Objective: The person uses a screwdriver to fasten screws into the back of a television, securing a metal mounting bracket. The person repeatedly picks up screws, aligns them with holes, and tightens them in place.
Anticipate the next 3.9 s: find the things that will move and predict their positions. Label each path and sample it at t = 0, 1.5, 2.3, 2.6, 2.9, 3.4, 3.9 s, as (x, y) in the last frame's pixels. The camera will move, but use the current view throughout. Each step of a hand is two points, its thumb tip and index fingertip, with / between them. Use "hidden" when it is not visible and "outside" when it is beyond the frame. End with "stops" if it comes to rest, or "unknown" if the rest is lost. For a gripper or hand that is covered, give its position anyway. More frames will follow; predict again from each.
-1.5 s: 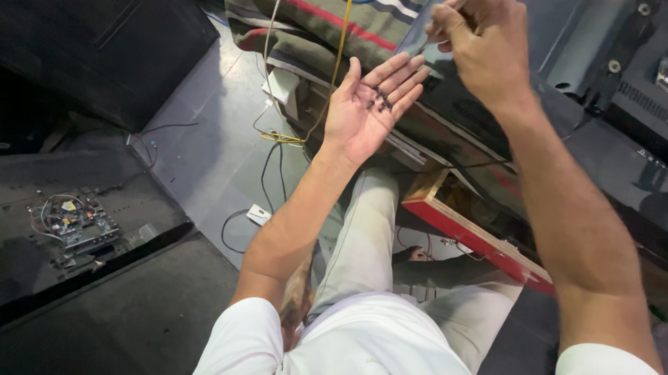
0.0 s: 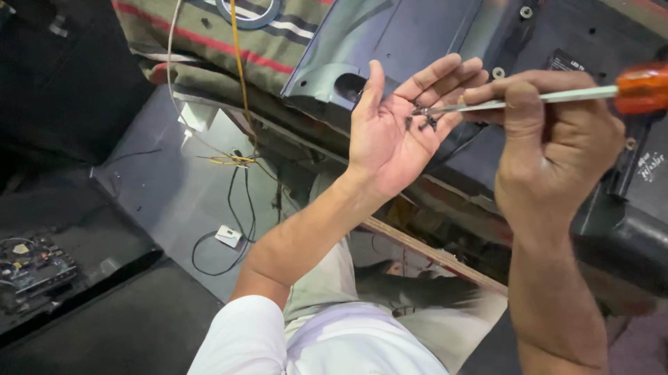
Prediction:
orange-handled screwdriver: (595, 94) (564, 82) outside (465, 5) (459, 27) (471, 16) outside
left hand: (373, 53)/(456, 59) (404, 119)/(423, 111) (315, 93)/(330, 89) (333, 58)/(344, 53) (344, 73)/(347, 63) (345, 66)/(348, 61) (346, 52)/(351, 55)
right hand: (528, 87)/(510, 95) (503, 80)/(489, 81) outside outside/(436, 17) (431, 29)/(427, 44) (426, 37)/(421, 43) (403, 19)/(392, 15)

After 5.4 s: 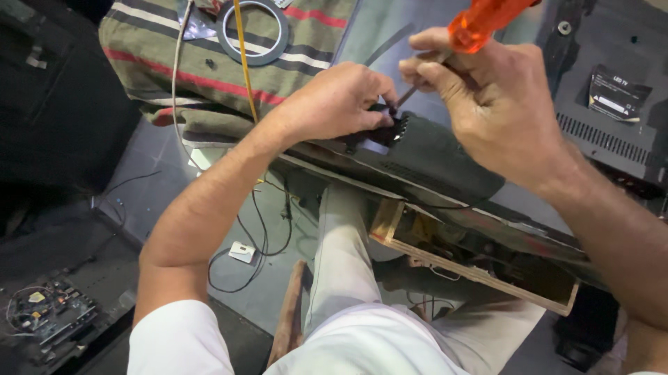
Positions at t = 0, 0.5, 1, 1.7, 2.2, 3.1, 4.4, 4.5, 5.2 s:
orange-handled screwdriver: (466, 34) (494, 29) (615, 47) outside (655, 73) (603, 70) (621, 83) stops
left hand: (387, 125)/(391, 108) (401, 111)/(400, 101) (495, 123)/(499, 105) (492, 131)/(495, 112) (489, 139)/(498, 123) outside/(392, 27) (442, 27)/(458, 61) (454, 34)/(464, 70) (449, 33)/(462, 65)
right hand: (432, 68)/(421, 47) (470, 41)/(455, 38) (602, 44)/(590, 39) (632, 66)/(615, 60) (584, 92)/(564, 85) (548, 89)/(537, 97) (539, 95)/(534, 89) (541, 98)/(536, 85) (552, 103)/(546, 78)

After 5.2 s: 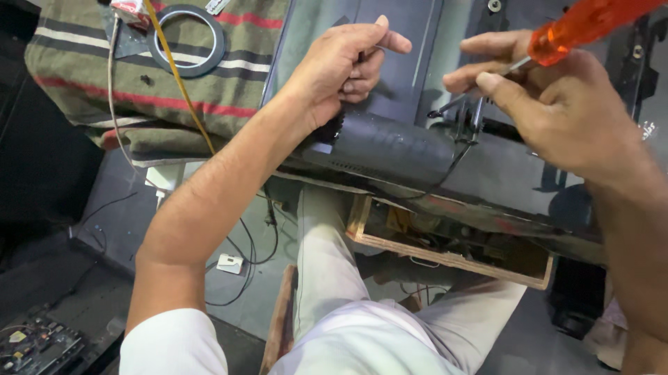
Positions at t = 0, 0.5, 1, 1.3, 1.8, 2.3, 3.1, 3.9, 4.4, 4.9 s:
orange-handled screwdriver: (547, 46) (589, 24) outside outside outside outside outside outside outside outside
left hand: (382, 20)/(402, 51) (376, 16)/(393, 46) outside outside/(436, 7) (458, 34)/(488, 51) (477, 40)/(491, 65) (468, 67)/(442, 56) (484, 57)/(494, 71) (557, 70)/(567, 88) (528, 116)/(517, 62)
right hand: (485, 79)/(477, 54) (520, 32)/(511, 18) outside outside outside outside outside outside/(633, 10) outside outside

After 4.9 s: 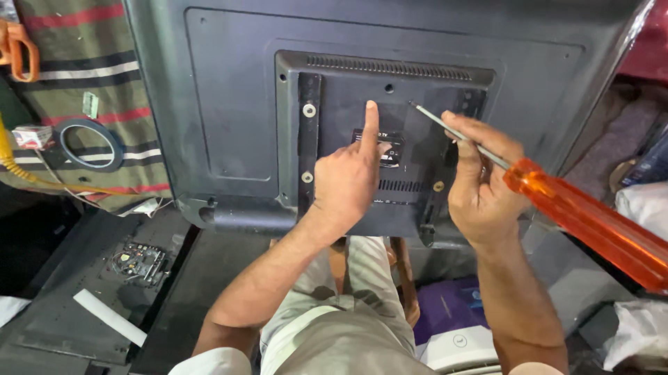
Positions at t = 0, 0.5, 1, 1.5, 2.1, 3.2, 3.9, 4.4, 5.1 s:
orange-handled screwdriver: (532, 180) (500, 137) (464, 106) (476, 92) (481, 77) (412, 51) (465, 48) (451, 47) (527, 26)
left hand: (384, 149)/(369, 102) (384, 156)/(371, 102) (393, 143)/(377, 97) (397, 135)/(384, 87) (388, 135)/(384, 82) (384, 123)/(368, 78) (399, 120)/(382, 75) (398, 118)/(381, 72) (403, 123)/(388, 75)
right hand: (464, 138)/(470, 126) (428, 107)/(428, 100) (400, 85)/(414, 84) (413, 83)/(408, 71) (414, 70)/(411, 58) (381, 77)/(376, 64) (406, 69)/(405, 50) (400, 65)/(394, 55) (391, 48)/(389, 50)

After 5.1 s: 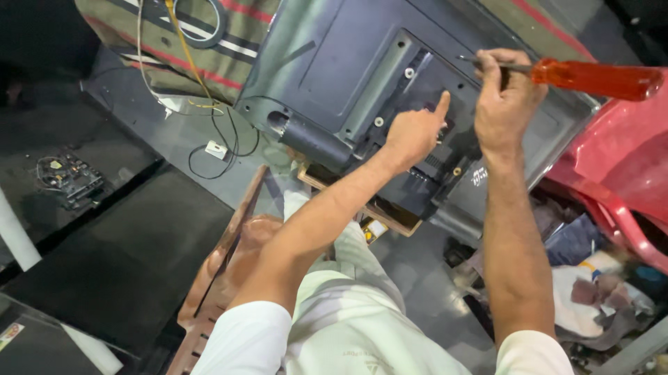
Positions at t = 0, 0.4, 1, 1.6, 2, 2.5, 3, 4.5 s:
orange-handled screwdriver: (564, 74) (476, 23) (469, 46) (470, 46) (463, 38) (477, 65) (493, 97) (419, 138)
left hand: (438, 127)/(444, 90) (377, 113)/(388, 117) (319, 85)/(334, 91) (318, 89)/(334, 91) (319, 86)/(335, 87) (299, 86)/(313, 80) (304, 125)/(322, 119) (326, 147)/(342, 148)
right hand: (484, 59)/(482, 60) (420, 36)/(422, 36) (413, 44)/(419, 46) (418, 41)/(418, 40) (416, 38)/(415, 39) unknown

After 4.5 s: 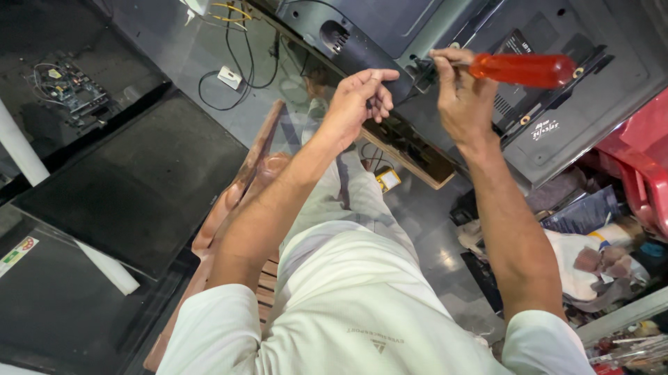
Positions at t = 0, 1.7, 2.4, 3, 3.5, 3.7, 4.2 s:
orange-handled screwdriver: (501, 68) (437, 31) (469, 17) (457, 36) (467, 27) (477, 18) (488, 7)
left hand: (378, 72)/(395, 76) outside outside outside outside outside outside
right hand: (440, 58)/(437, 53) (435, 15)/(437, 10) (436, 17)/(443, 21) (432, 28)/(429, 19) (440, 23)/(438, 20) (445, 18)/(443, 13) (445, 14)/(445, 12)

